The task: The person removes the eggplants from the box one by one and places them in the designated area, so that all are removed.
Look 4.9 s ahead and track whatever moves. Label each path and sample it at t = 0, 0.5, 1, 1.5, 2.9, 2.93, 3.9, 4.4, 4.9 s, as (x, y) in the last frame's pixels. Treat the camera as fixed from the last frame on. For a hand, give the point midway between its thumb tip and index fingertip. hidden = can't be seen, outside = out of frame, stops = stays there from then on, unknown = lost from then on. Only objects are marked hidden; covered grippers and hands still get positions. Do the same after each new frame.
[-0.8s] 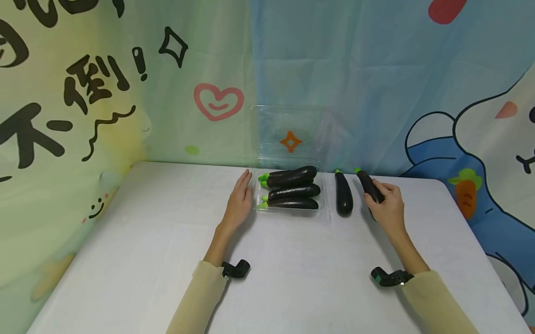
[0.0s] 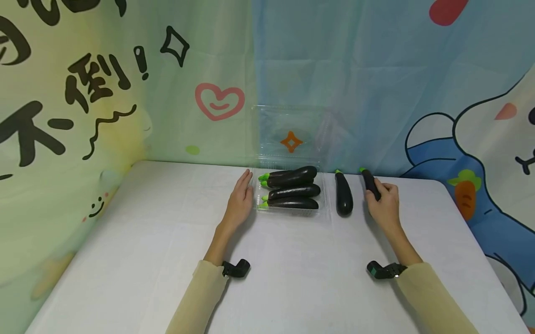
dark purple eggplant: (373, 189) (367, 189) (363, 188) stops
right hand: (375, 184) (370, 184) (366, 183) (366, 183) (354, 172) (353, 171) (312, 169) (295, 172) (286, 175)

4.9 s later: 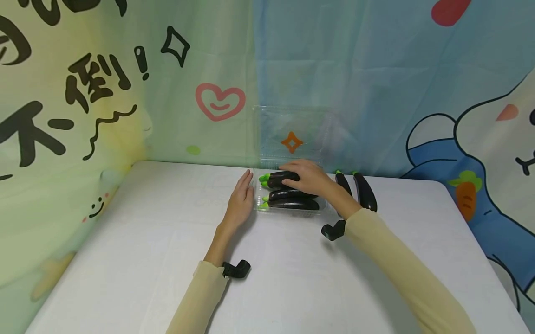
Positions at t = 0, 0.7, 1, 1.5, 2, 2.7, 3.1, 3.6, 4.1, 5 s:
dark purple eggplant: (288, 181) (288, 181) (288, 181) (289, 179) (295, 175) (326, 182) (343, 185) (363, 186) (382, 190) (396, 190)
right hand: (287, 175) (286, 179) (286, 180) (287, 179) (295, 174) (326, 180) (344, 181) (362, 184) (383, 185) (394, 186)

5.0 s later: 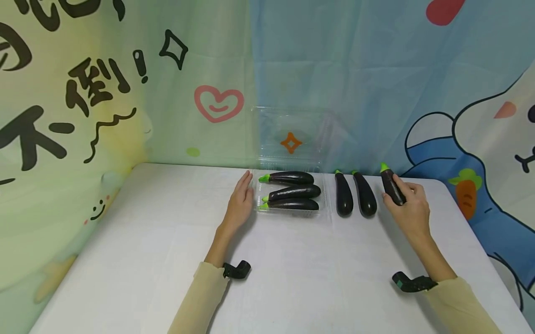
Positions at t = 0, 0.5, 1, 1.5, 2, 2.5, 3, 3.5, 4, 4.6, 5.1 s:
dark purple eggplant: (395, 189) (395, 191) (396, 191) (396, 190) (393, 190) (391, 189) (388, 188) (386, 189) (384, 189) (383, 189) (385, 194)
right hand: (393, 185) (395, 186) (397, 186) (398, 186) (397, 185) (393, 184) (387, 183) (386, 183) (385, 183) (385, 182) (382, 174)

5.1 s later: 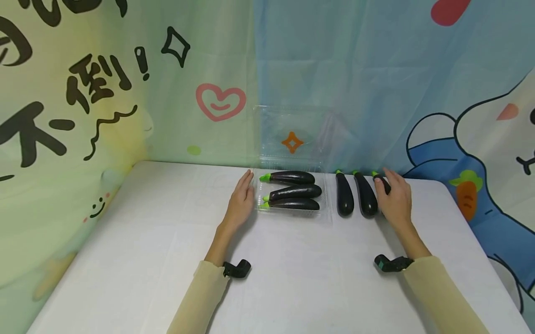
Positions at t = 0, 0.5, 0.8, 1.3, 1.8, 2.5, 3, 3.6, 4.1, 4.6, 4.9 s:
dark purple eggplant: (293, 204) (293, 204) (293, 204) (293, 204) (286, 204) (289, 201) (288, 199) (312, 195) (334, 203) (337, 213) (339, 218)
right hand: (383, 174) (351, 174) (335, 181) (308, 196) (290, 197) (285, 199) (286, 198) (310, 193) (332, 199) (338, 208) (339, 211)

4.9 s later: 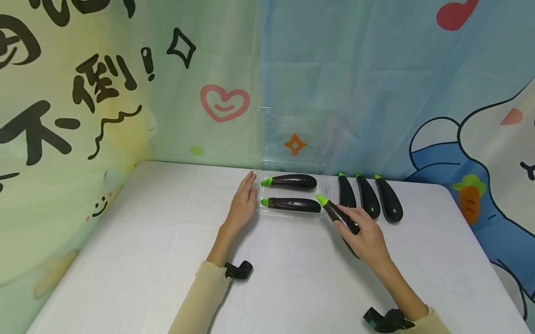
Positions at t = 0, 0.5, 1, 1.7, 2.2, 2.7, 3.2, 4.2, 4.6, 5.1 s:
dark purple eggplant: (342, 221) (348, 225) (353, 232) (362, 241) (357, 245) (355, 250) (354, 252) (350, 255) (351, 260) (351, 260)
right hand: (341, 213) (348, 218) (353, 224) (364, 228) (356, 236) (356, 238) (355, 238) (350, 239) (349, 234) (335, 233)

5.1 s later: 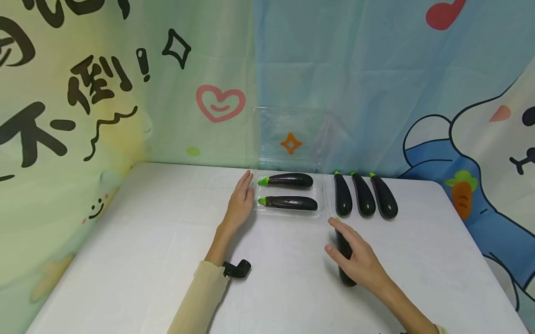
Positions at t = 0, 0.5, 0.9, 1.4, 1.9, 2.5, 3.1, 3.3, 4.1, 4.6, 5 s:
dark purple eggplant: (289, 202) (289, 202) (289, 202) (289, 202) (289, 202) (288, 202) (285, 201) (285, 201) (286, 194) (303, 190) (325, 208)
right hand: (331, 230) (317, 233) (312, 222) (301, 211) (293, 206) (286, 195) (279, 202) (279, 201) (280, 192) (298, 186) (322, 200)

